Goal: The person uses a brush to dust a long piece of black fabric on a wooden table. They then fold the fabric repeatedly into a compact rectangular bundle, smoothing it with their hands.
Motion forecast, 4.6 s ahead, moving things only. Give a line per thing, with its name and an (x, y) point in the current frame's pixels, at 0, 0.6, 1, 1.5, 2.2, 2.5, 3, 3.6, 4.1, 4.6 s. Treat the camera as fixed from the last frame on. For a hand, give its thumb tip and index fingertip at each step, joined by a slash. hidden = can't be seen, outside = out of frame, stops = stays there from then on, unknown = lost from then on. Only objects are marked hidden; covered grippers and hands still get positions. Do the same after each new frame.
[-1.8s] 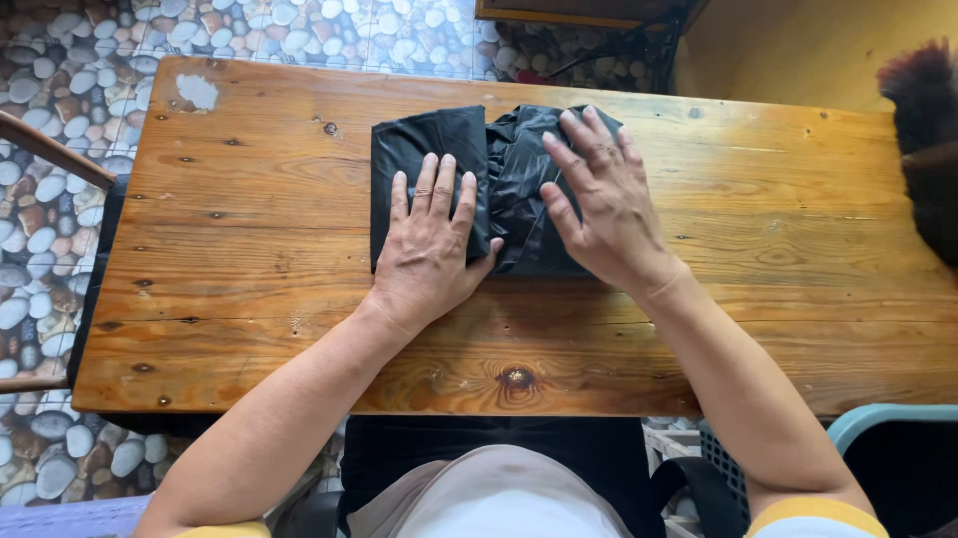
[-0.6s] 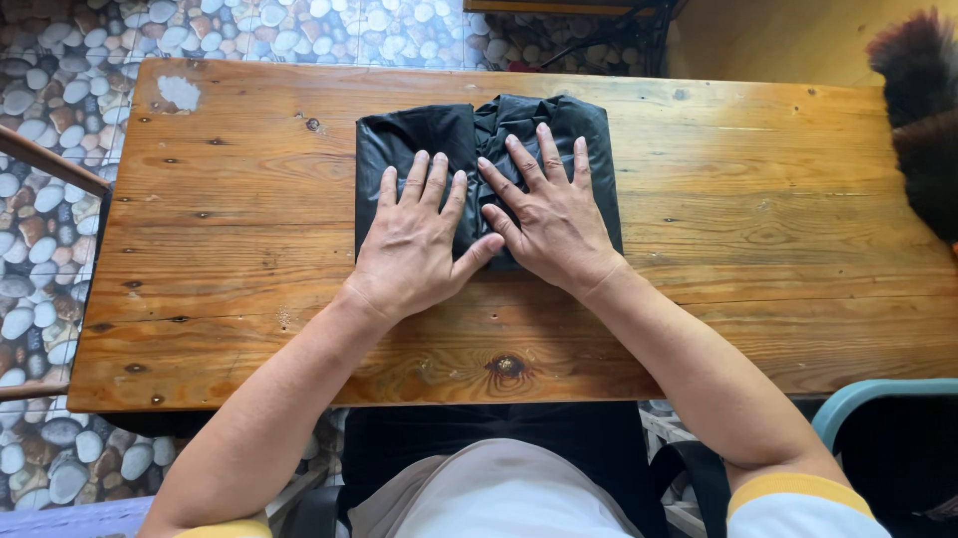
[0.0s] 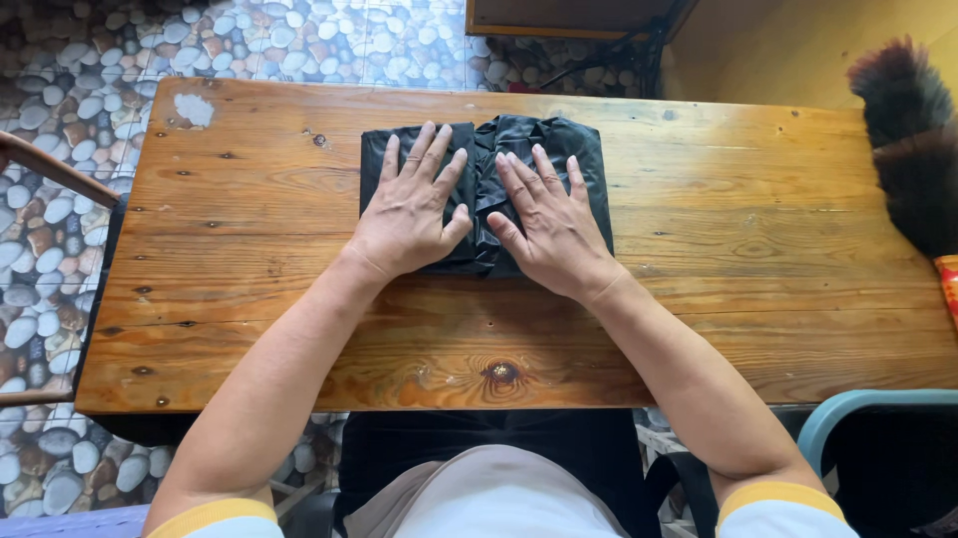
black folded fabric: (485, 196) (511, 203) (509, 205) (511, 201) (505, 198) (504, 198) (503, 198) (507, 200) (513, 189) (513, 174)
left hand: (466, 215)/(465, 155) (494, 223)/(493, 164) (493, 223)/(491, 165) (492, 217)/(490, 162) (489, 208)/(487, 156) (488, 209)/(486, 155) (485, 208)/(484, 152) (487, 214)/(482, 155) (491, 217)/(468, 174) (493, 203)/(463, 179)
right hand: (489, 217)/(493, 163) (517, 197)/(548, 152) (517, 199)/(545, 155) (619, 166)/(635, 191) (557, 291)/(581, 174) (563, 287)/(573, 180) (587, 283)/(568, 190) (617, 206)/(651, 168) (610, 207)/(640, 166) (594, 205)/(661, 150)

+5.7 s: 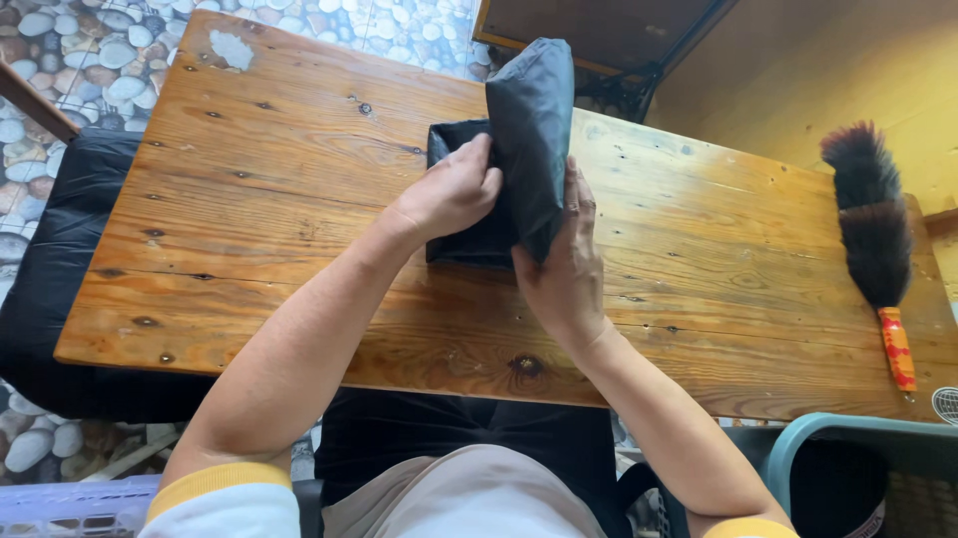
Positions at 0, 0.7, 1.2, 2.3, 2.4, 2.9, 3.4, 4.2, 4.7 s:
black folded fabric: (510, 161) (493, 168) (511, 185) (570, 170) (575, 172) (592, 162) (602, 182) (616, 207) (618, 218)
left hand: (495, 169)/(490, 158) (478, 117)/(448, 140) (509, 129)/(476, 152) (540, 145)/(529, 148) (544, 154)/(532, 152) (558, 194)/(532, 152) (578, 235)/(552, 154) (596, 265)/(577, 177) (605, 263)/(583, 185)
right hand: (520, 248)/(577, 161) (508, 259)/(480, 186) (549, 162)/(557, 163) (570, 182)/(591, 156) (572, 185)/(594, 155) (611, 209)/(727, 122) (605, 224)/(663, 185) (634, 251)/(668, 225) (631, 257)/(678, 161)

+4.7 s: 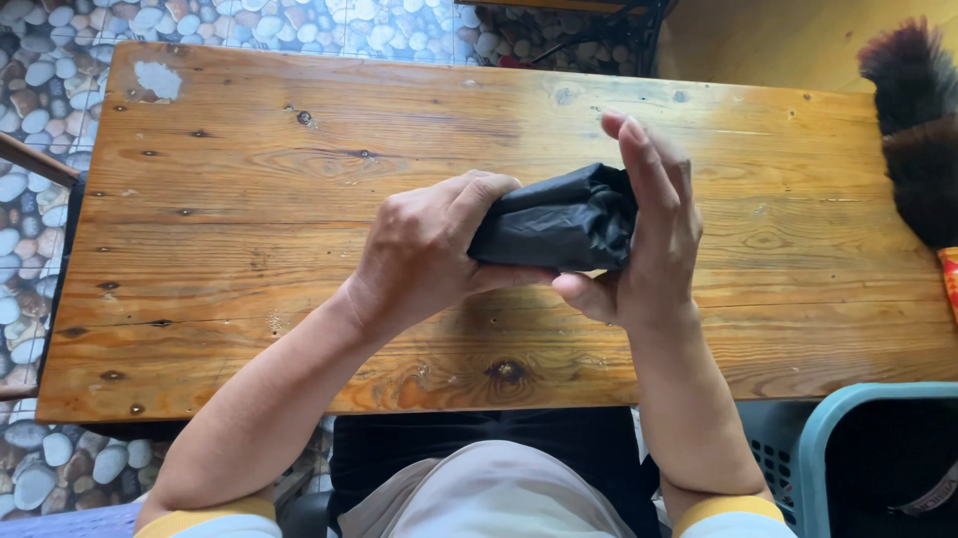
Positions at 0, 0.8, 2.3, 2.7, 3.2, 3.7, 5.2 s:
black folded fabric: (551, 221) (553, 197) (569, 201) (578, 208) (566, 207) (556, 213) (553, 197)
left hand: (551, 269)/(511, 186) (536, 237)/(524, 152) (560, 185)/(548, 160) (538, 154)/(528, 168) (561, 179)/(513, 90) (579, 208)/(522, 126) (514, 142)/(503, 155)
right hand: (561, 271)/(608, 147) (572, 193)/(590, 102) (605, 152)/(596, 152) (562, 159)/(580, 143) (535, 138)/(573, 159) (537, 132)/(552, 159) (560, 119)/(563, 103)

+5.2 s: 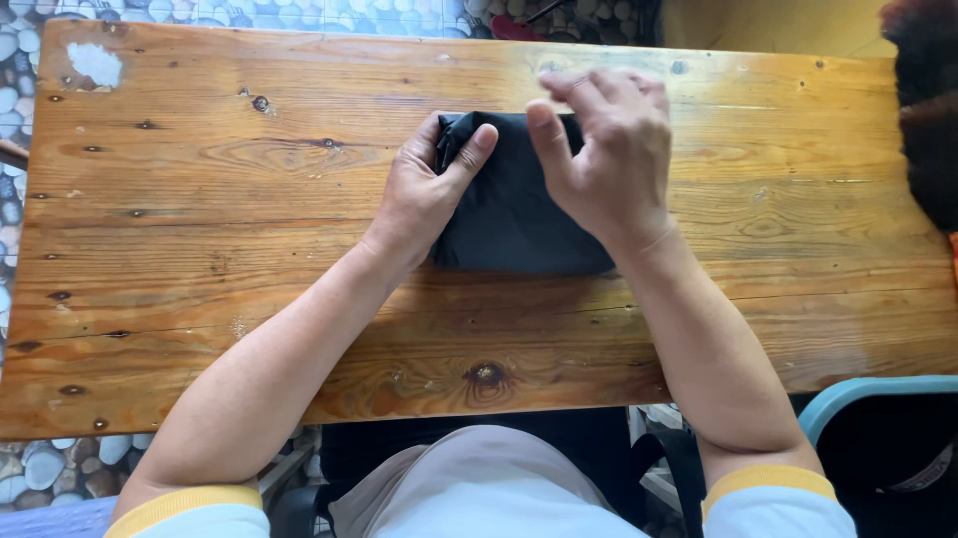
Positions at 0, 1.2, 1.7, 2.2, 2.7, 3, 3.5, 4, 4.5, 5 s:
black folded fabric: (533, 191) (531, 189) (555, 157) (553, 159) (555, 173) (547, 195) (538, 192) (538, 193) (529, 203) (518, 190)
left hand: (488, 131)/(478, 144) (473, 125)/(472, 154) (535, 188)/(515, 136) (527, 178)/(518, 145) (518, 163)/(481, 124) (566, 216)/(510, 103) (548, 199)/(489, 109) (543, 197)/(488, 109) (482, 129)/(484, 115) (466, 116)/(460, 140)
right hand: (536, 107)/(543, 84) (505, 124)/(534, 125) (573, 78)/(589, 113) (569, 82)/(576, 105) (544, 91)/(572, 123) (513, 112)/(546, 142) (494, 112)/(532, 144) (494, 110)/(532, 142) (504, 128)/(538, 148) (549, 102)/(556, 42)

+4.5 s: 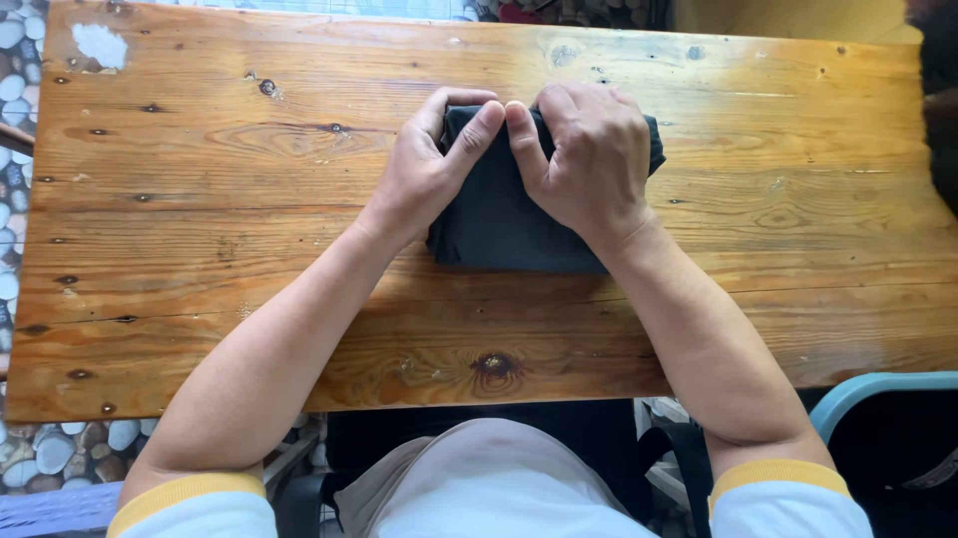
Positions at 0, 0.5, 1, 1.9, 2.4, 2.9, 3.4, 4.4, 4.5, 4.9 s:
black folded fabric: (539, 187) (527, 173) (463, 78) (450, 69) (457, 74) (454, 77) (450, 73) (437, 86) stops
left hand: (491, 108)/(494, 96) (475, 96)/(468, 121) (361, 16)/(383, 36) (345, 16)/(362, 36) (356, 24)/(368, 49) (352, 21)/(362, 57) (338, 16)/(359, 32) (300, 4)/(378, 5) (304, 5)/(378, 8) (305, 4)/(380, 14)
right hand: (515, 108)/(549, 130) (563, 79)/(569, 16) (585, 46)/(577, 45) (528, 89)/(551, 56) (536, 82)/(542, 79) (534, 87)/(552, 79) (547, 74)/(544, 75) (561, 116)/(555, 64) (558, 119)/(557, 65) (557, 139)/(557, 86)

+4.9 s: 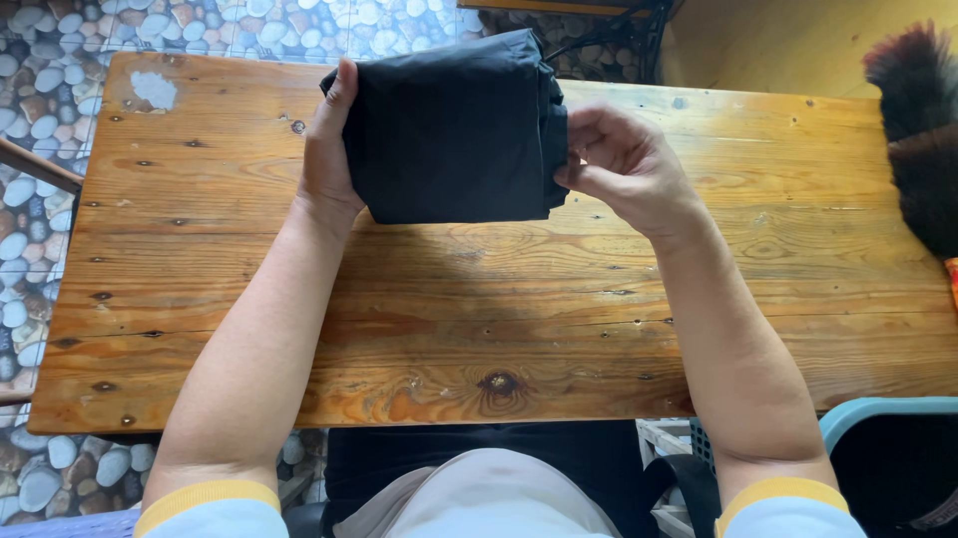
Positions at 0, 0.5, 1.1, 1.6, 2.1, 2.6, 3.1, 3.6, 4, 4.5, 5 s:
black folded fabric: (451, 131) (453, 135) (453, 134) (448, 122) (455, 131) (457, 132) (461, 132) (467, 136) (471, 135) (474, 143) (479, 146)
left hand: (343, 61)/(404, 69) (352, 65)/(406, 75) (356, 64)/(391, 80) (348, 61)/(367, 83) (358, 66)/(374, 83) (361, 66)/(383, 82) (365, 68)/(380, 86) (371, 72)/(387, 88) (375, 74)/(390, 88) (383, 76)/(393, 100) (395, 80)/(403, 101)
right hand: (556, 175)/(555, 131) (553, 163)/(555, 142) (550, 161)/(548, 159) (523, 171)/(540, 130) (520, 174)/(524, 143) (526, 166)/(547, 145) (526, 148)/(546, 109) (533, 143)/(538, 115) (548, 130)/(561, 102) (579, 102)/(567, 106) (609, 95)/(588, 114)

